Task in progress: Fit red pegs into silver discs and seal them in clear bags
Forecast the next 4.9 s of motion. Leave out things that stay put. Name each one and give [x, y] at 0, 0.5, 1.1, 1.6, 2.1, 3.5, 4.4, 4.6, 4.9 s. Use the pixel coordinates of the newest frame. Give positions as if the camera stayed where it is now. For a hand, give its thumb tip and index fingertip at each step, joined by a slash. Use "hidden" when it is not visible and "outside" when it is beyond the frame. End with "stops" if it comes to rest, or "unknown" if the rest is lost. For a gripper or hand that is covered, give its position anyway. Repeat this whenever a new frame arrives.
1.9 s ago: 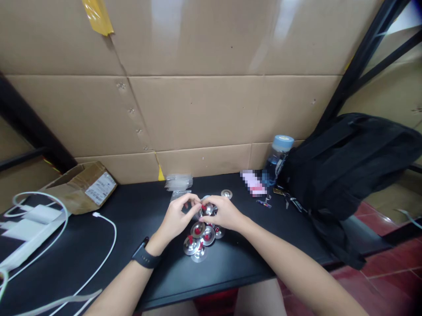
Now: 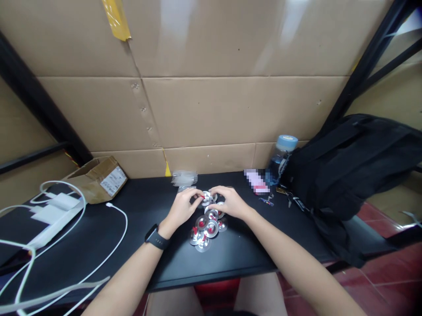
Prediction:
silver disc: [206, 198] [210, 195] [212, 188] [230, 190] hidden hidden hidden hidden hidden
silver disc: hidden hidden hidden hidden [211, 207] [211, 195] [210, 193] [229, 187] [229, 189]
red peg: hidden [210, 190] [201, 199] hidden hidden hidden hidden hidden hidden
red peg: hidden hidden hidden hidden hidden [210, 192] [204, 197] [182, 187] [180, 204]
left hand: [203, 197]/[205, 198] [202, 194]/[197, 189] [198, 198]/[193, 189] [200, 207]/[204, 205] [210, 202]/[210, 205] [208, 207]/[206, 194] [203, 199]/[206, 187] [186, 192]/[189, 188] [181, 205]/[177, 205]
right hand: [210, 206]/[210, 196] [206, 203]/[211, 192] [211, 196]/[215, 183] [228, 196]/[227, 190] [212, 209]/[208, 200] [216, 196]/[215, 195] [216, 192]/[215, 195] [230, 182]/[230, 184] [235, 187]/[229, 184]

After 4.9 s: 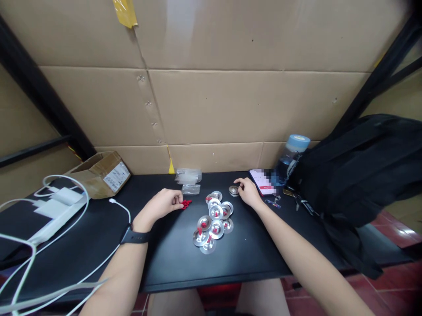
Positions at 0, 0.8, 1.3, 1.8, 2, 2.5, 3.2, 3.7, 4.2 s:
silver disc: [216, 212] [217, 212] [218, 206] [215, 205] [214, 204] [214, 203] [235, 192] hidden hidden
silver disc: hidden hidden hidden hidden hidden hidden [214, 205] [218, 200] [236, 192]
left hand: [185, 205]/[180, 205] [218, 217]/[218, 220] [213, 210]/[215, 212] [205, 211]/[212, 206] [200, 206]/[208, 200] [209, 198]/[210, 191] [215, 207]/[217, 207] [212, 200]/[213, 200] [183, 203]/[186, 203]
right hand: [240, 188]/[234, 184] [233, 192]/[227, 190] [211, 212]/[208, 203] [219, 202]/[216, 202] [219, 204]/[215, 204] [214, 210]/[210, 197] [234, 198]/[233, 192] [212, 213]/[211, 193] [235, 197]/[235, 189]

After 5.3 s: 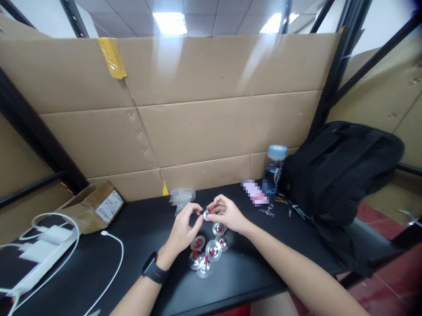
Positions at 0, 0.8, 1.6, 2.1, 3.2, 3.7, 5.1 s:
silver disc: [208, 214] [213, 204] [228, 206] hidden hidden hidden hidden
silver disc: [219, 229] [219, 229] [219, 229] hidden [212, 229] [209, 226] [231, 208]
red peg: [212, 211] [202, 210] hidden hidden hidden hidden hidden
left hand: [202, 215]/[203, 211] [197, 215]/[197, 217] [207, 221]/[213, 221] [204, 218]/[202, 214] [208, 229]/[212, 229] [204, 223]/[204, 225] [178, 218]/[179, 219]
right hand: [207, 222]/[215, 209] [211, 215]/[217, 203] [226, 212]/[223, 206] [205, 230]/[203, 212] [213, 232]/[209, 232] [208, 228]/[207, 230] [230, 219]/[229, 208]

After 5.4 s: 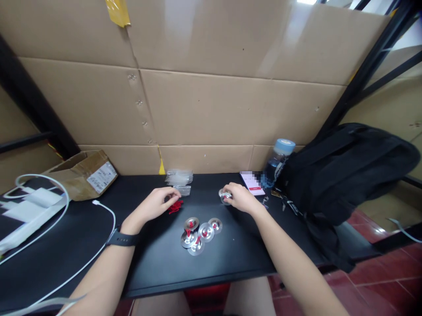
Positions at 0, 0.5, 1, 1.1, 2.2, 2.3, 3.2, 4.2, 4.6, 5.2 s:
silver disc: hidden [202, 200] [200, 201] [203, 203] [225, 194] [224, 196] hidden hidden hidden hidden
silver disc: [216, 226] [216, 226] [216, 226] [216, 226] [216, 226] [216, 226] [206, 203] [225, 192] hidden hidden
silver disc: [191, 225] [191, 225] [191, 225] [191, 225] [191, 225] [191, 225] [191, 225] [192, 226] [195, 212] [213, 196]
red peg: hidden [207, 205] [201, 200] [204, 204] [173, 202] hidden hidden hidden hidden hidden
red peg: hidden hidden hidden hidden [191, 225] [191, 225] hidden [191, 225] [195, 213] [201, 197]
left hand: [179, 198]/[180, 199] [201, 201]/[203, 198] [197, 199]/[199, 202] [199, 200]/[199, 204] [170, 205]/[169, 208] [171, 204]/[169, 207] [203, 205]/[204, 207] [187, 218]/[188, 214] [197, 210]/[195, 214] [196, 198]/[197, 198]
right hand: [226, 201]/[223, 195] [206, 202]/[208, 198] [199, 211]/[203, 199] [197, 211]/[202, 197] [223, 202]/[219, 194] [223, 208]/[216, 198] [204, 203]/[207, 203] [221, 196]/[222, 193] [211, 204]/[209, 196] [207, 207]/[207, 191]

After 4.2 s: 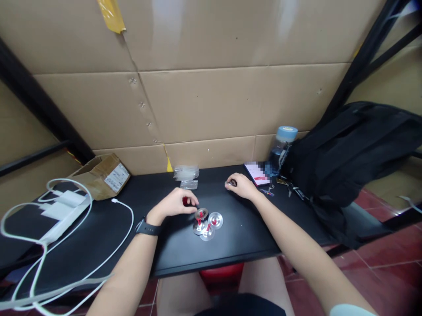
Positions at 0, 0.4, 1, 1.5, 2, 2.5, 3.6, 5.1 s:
silver disc: [202, 215] [203, 202] [219, 187] [230, 185] hidden hidden hidden hidden
silver disc: [216, 220] [216, 220] [216, 220] [216, 220] [216, 219] [217, 209] [231, 183] hidden
silver disc: [200, 226] [200, 226] [200, 226] [200, 226] [200, 226] [200, 226] [200, 226] [210, 195]
red peg: [201, 214] [204, 204] [207, 189] [183, 194] hidden hidden hidden hidden
red peg: [214, 222] [214, 222] [214, 222] [214, 222] [214, 221] [216, 209] [183, 189] hidden
red peg: hidden [199, 221] [199, 221] [199, 221] [199, 221] [199, 221] [199, 221] [210, 192]
left hand: [196, 208]/[197, 204] [205, 200]/[204, 204] [203, 189]/[204, 189] [183, 193]/[183, 194] [182, 190]/[189, 191] [182, 189]/[189, 188] [181, 190]/[180, 191] [205, 197]/[206, 195]
right hand: [226, 186]/[227, 184] [217, 194]/[215, 187] [214, 197]/[213, 182] [227, 191]/[226, 183] [217, 230]/[212, 224] [217, 208]/[213, 203] [231, 186]/[232, 180] [212, 200]/[211, 184]

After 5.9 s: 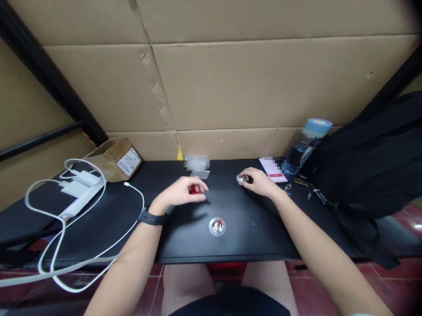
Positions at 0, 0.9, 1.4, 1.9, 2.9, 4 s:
silver disc: [217, 226] [227, 185] [220, 189] [242, 177] [242, 178] [246, 177]
red peg: [220, 222] [230, 186] [226, 188] [195, 184] hidden hidden
left hand: [205, 199]/[208, 194] [218, 183]/[220, 181] [224, 189]/[225, 188] [195, 183]/[195, 186] [197, 180]/[201, 172] [201, 186]/[201, 186]
right hand: [243, 182]/[239, 178] [225, 192]/[226, 177] [222, 195]/[222, 181] [240, 177]/[240, 173] [240, 183]/[238, 176] [246, 185]/[244, 173]

